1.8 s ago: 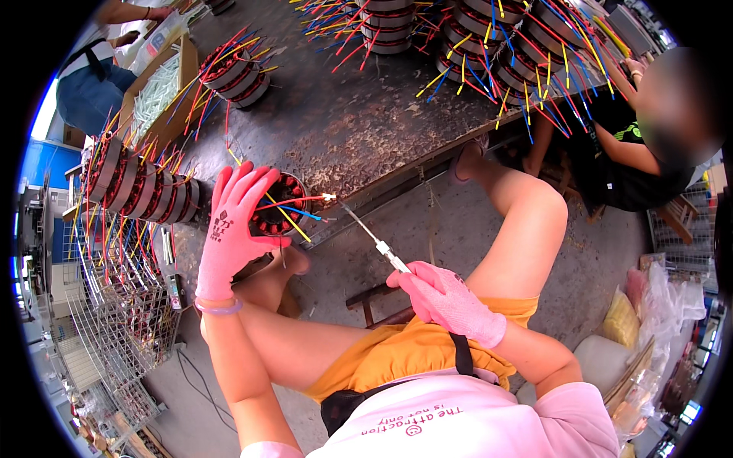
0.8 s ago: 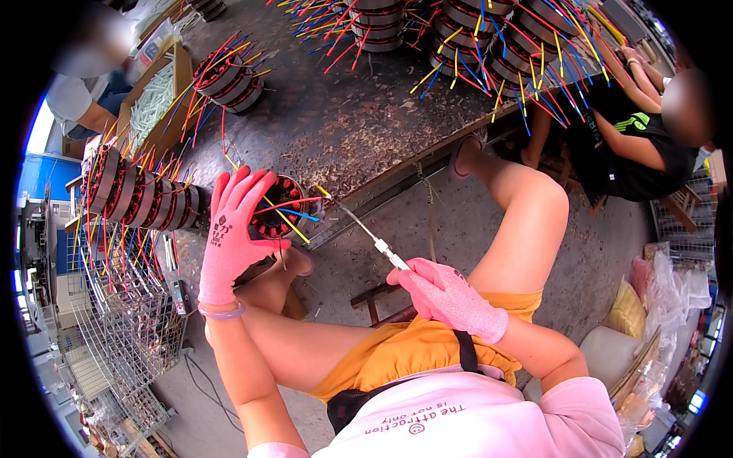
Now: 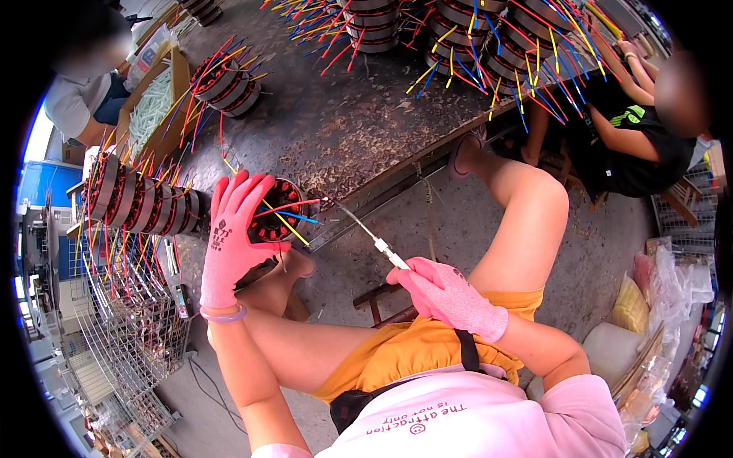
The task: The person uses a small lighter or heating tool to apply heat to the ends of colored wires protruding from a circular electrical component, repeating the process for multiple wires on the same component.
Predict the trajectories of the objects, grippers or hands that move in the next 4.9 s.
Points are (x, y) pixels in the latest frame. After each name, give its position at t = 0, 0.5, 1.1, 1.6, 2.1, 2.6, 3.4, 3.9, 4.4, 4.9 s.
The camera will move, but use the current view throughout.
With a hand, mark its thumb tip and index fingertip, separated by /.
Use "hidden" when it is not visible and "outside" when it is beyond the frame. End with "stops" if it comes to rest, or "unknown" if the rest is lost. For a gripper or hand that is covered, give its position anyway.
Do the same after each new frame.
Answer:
slim metal gas torch: (381, 245) (379, 245) (414, 231) (433, 212) (433, 209) (433, 209) (426, 216) (430, 212) (435, 216) (420, 232)
round motor stator with colored wires: (271, 211) (271, 210) (271, 213) (187, 64) (202, 70) stops
round motor stator with colored wires: (102, 187) (102, 187) (102, 187) (102, 187) (102, 187) (102, 187) (102, 187) (105, 183) (83, 169) (257, 203)
left hand: (279, 243)/(269, 177) (279, 244)/(270, 176) (288, 242)/(265, 175) (213, 73)/(168, 60) (217, 70)/(188, 60) (214, 71)/(189, 65) (211, 58)/(174, 62) (130, 183)/(94, 156) (120, 172)/(74, 146) (281, 230)/(244, 166)
right hand: (402, 277)/(396, 285) (400, 276)/(395, 287) (435, 259)/(420, 270) (453, 243)/(435, 251) (452, 239)/(434, 251) (453, 239)/(434, 249) (448, 248)/(428, 254) (454, 242)/(431, 251) (458, 250)/(436, 259) (441, 261)/(425, 271)

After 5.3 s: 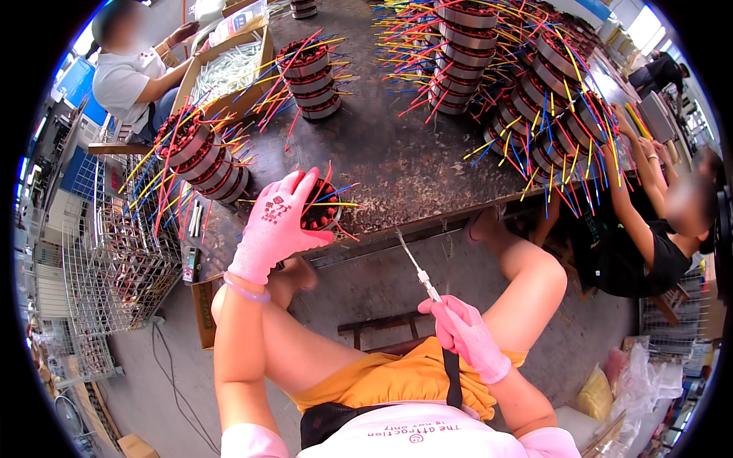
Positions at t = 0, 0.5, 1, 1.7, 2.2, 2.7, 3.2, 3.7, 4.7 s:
slim metal gas torch: (424, 277) (412, 284) (401, 287) stops
right hand: (437, 306)/(424, 311) (425, 311)/(414, 318) (414, 313)/(405, 325) stops

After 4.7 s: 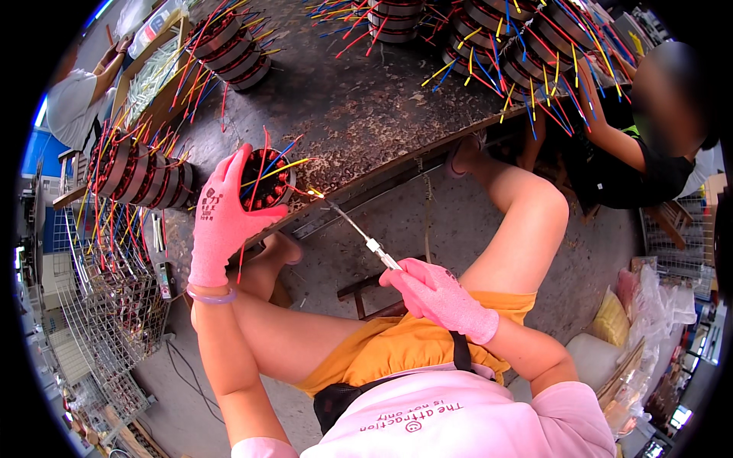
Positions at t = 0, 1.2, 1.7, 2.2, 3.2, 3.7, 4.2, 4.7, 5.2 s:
slim metal gas torch: (373, 245) (380, 242) (386, 245) (392, 246) (389, 237) (375, 242) stops
left hand: (278, 210)/(248, 144) (277, 203)/(245, 145) (363, 238)/(402, 255) (366, 233)/(402, 256) (287, 223)/(266, 190) (283, 207)/(246, 147) (281, 208)/(246, 148) unknown
right hand: (395, 275)/(389, 287) (402, 271)/(391, 283) (416, 274)/(395, 293) (423, 274)/(399, 293) (414, 266)/(398, 276) (397, 271)/(386, 282) stops

